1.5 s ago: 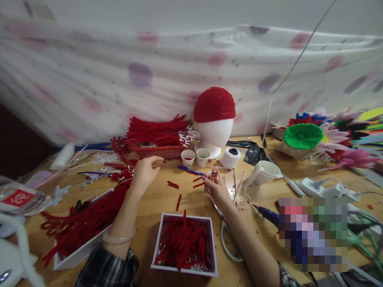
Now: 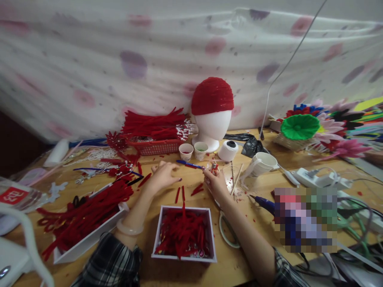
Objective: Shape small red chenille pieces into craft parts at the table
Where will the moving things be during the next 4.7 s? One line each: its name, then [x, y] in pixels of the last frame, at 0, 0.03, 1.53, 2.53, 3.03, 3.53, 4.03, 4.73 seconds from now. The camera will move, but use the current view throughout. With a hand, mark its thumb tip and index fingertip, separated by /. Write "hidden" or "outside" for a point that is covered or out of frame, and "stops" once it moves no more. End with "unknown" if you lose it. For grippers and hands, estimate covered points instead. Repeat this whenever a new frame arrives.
small lighter: [214, 168] [214, 168] [207, 176] [201, 180] [208, 174] [215, 171] [207, 177] [200, 180]
short red chenille piece: [179, 180] [179, 180] [195, 172] [198, 165] [199, 163] [205, 167] [197, 173] [197, 166]
left hand: [180, 179]/[181, 171] [180, 181]/[180, 176] [194, 164]/[194, 164] [194, 159]/[194, 161] [196, 163]/[199, 163] [198, 168]/[197, 172] [197, 169]/[196, 170] [195, 163]/[195, 163]
right hand: [202, 168]/[208, 174] [202, 168]/[207, 173] [195, 176]/[194, 180] [203, 171]/[202, 186] [209, 167]/[202, 178] [204, 172]/[203, 175] [205, 171]/[199, 183] [200, 171]/[200, 186]

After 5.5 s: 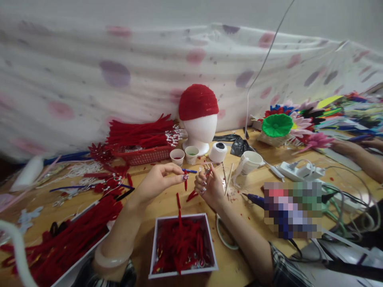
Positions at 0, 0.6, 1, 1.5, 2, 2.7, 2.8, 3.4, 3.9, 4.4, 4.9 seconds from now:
small lighter: [207, 173] [209, 173] [209, 171] [208, 173] [200, 174] [200, 181] [199, 182] [198, 184] [196, 185] [206, 173] [207, 175]
short red chenille piece: [186, 183] [179, 206] hidden hidden hidden hidden hidden hidden hidden hidden hidden
short red chenille piece: hidden hidden hidden [178, 201] [178, 184] [188, 177] [187, 179] [186, 172] [190, 171] [190, 169] [195, 172]
long red chenille piece: [179, 207] [179, 207] [179, 219] hidden hidden hidden hidden hidden hidden hidden hidden
left hand: [187, 178]/[186, 178] [182, 201]/[187, 206] [173, 216]/[179, 219] [175, 206]/[169, 213] [179, 183]/[177, 186] [189, 174]/[188, 172] [189, 174]/[189, 174] [184, 164]/[183, 163] [186, 165]/[185, 164] [186, 167]/[184, 168] [194, 180]/[191, 181]
right hand: [210, 163]/[206, 180] [211, 163]/[209, 178] [210, 165]/[209, 178] [209, 166]/[208, 178] [192, 174]/[192, 181] [184, 182]/[188, 187] [184, 184]/[188, 188] [196, 174]/[197, 190] [194, 175]/[194, 191] [199, 172]/[195, 176] [196, 176]/[195, 178]

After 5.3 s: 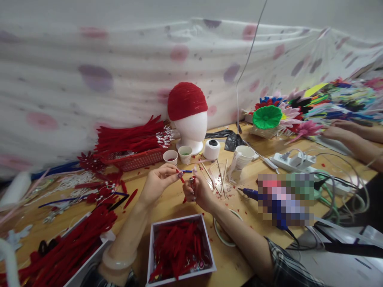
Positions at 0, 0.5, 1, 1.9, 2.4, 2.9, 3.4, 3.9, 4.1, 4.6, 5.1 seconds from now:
small lighter: [193, 183] [189, 186] [195, 180] [205, 170] [205, 170] [200, 173] [193, 182] [191, 183] [195, 180] [203, 171] [198, 174]
short red chenille piece: [181, 177] [180, 173] [177, 170] hidden hidden hidden hidden hidden hidden hidden hidden
short red chenille piece: hidden hidden hidden hidden [177, 171] [178, 166] [181, 166] [184, 167] [186, 167] [196, 168] [186, 174]
left hand: [183, 175]/[180, 175] [181, 171]/[179, 170] [176, 167]/[173, 166] [181, 191]/[183, 193] [178, 176]/[180, 176] [176, 166]/[179, 166] [180, 160]/[181, 159] [180, 160]/[180, 158] [180, 161]/[180, 159] [193, 172]/[188, 173] [187, 171]/[186, 172]
right hand: [189, 173]/[191, 191] [186, 179]/[189, 192] [194, 169]/[193, 186] [207, 161]/[206, 175] [207, 160]/[205, 176] [199, 163]/[199, 178] [189, 171]/[193, 185] [189, 173]/[191, 187] [194, 167]/[193, 184] [193, 170]/[193, 173] [190, 174]/[190, 183]

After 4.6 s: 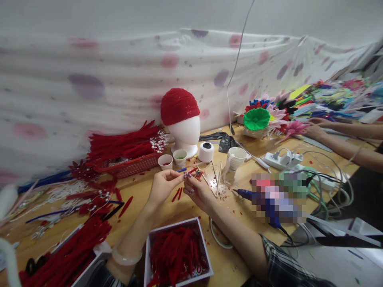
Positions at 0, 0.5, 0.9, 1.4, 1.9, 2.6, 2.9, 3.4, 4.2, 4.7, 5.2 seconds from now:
small lighter: [197, 175] [192, 178] [189, 186] [185, 189] [190, 186] [188, 185] [188, 185] [201, 173] [190, 181] [190, 181] [186, 190]
short red chenille piece: [190, 172] [181, 179] [178, 173] [178, 173] [175, 170] [179, 172] [178, 172] [179, 187] hidden hidden hidden
short red chenille piece: [168, 187] [168, 187] [168, 187] [168, 187] [168, 187] [168, 187] [168, 187] [169, 185] [169, 182] [176, 181] [170, 176]
left hand: [187, 176]/[183, 178] [181, 176]/[180, 176] [174, 169]/[174, 168] [174, 169]/[175, 168] [171, 167]/[171, 166] [174, 169]/[176, 168] [174, 169]/[175, 168] [178, 189]/[177, 192] [174, 174]/[172, 172] [176, 174]/[173, 171] [169, 170]/[163, 169]
right hand: [187, 174]/[187, 177] [184, 178]/[185, 187] [184, 175]/[187, 190] [184, 176]/[186, 192] [186, 175]/[188, 190] [185, 174]/[188, 190] [185, 174]/[188, 189] [199, 166]/[200, 181] [187, 171]/[185, 186] [179, 182]/[178, 187] [183, 178]/[185, 195]

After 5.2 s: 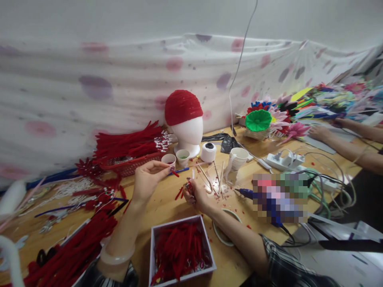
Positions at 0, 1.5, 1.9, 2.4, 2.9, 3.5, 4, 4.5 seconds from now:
small lighter: [189, 188] [190, 187] [191, 182] [199, 175] [198, 176] [193, 180] [193, 184] [189, 186]
short red chenille piece: [175, 173] [180, 175] [182, 171] [189, 175] [185, 172] [182, 180] [182, 175] [183, 174]
left hand: [174, 168]/[168, 167] [178, 167]/[171, 166] [180, 170]/[175, 168] [186, 179]/[187, 175] [180, 173]/[183, 169] [183, 177]/[182, 178] [177, 171]/[176, 171] [178, 171]/[178, 171]
right hand: [187, 176]/[189, 193] [186, 178]/[189, 192] [191, 172]/[186, 185] [193, 178]/[189, 180] [186, 181]/[186, 182] [180, 185]/[183, 187] [191, 172]/[192, 188] [186, 179]/[189, 191]

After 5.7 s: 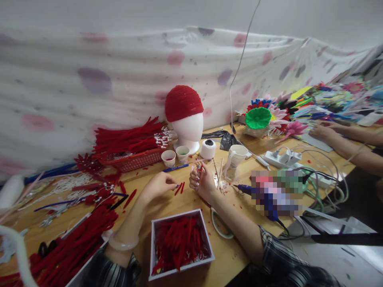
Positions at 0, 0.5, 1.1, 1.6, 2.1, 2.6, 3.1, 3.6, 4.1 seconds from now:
short red chenille piece: [178, 189] [178, 189] [182, 176] [184, 172] [196, 176] hidden [186, 160] [180, 168] hidden
left hand: [179, 187]/[179, 193] [175, 188]/[175, 191] [180, 178]/[180, 181] [187, 177]/[187, 178] [188, 181]/[186, 185] [185, 186]/[184, 187] [184, 170]/[183, 170] [180, 166]/[179, 166] [175, 164]/[172, 163]
right hand: [200, 161]/[198, 174] [199, 161]/[193, 172] [191, 167]/[193, 171] [187, 170]/[188, 173] [186, 174]/[192, 178] [186, 176]/[193, 179] [185, 173]/[183, 175] [183, 176]/[183, 179] [192, 168]/[190, 181]

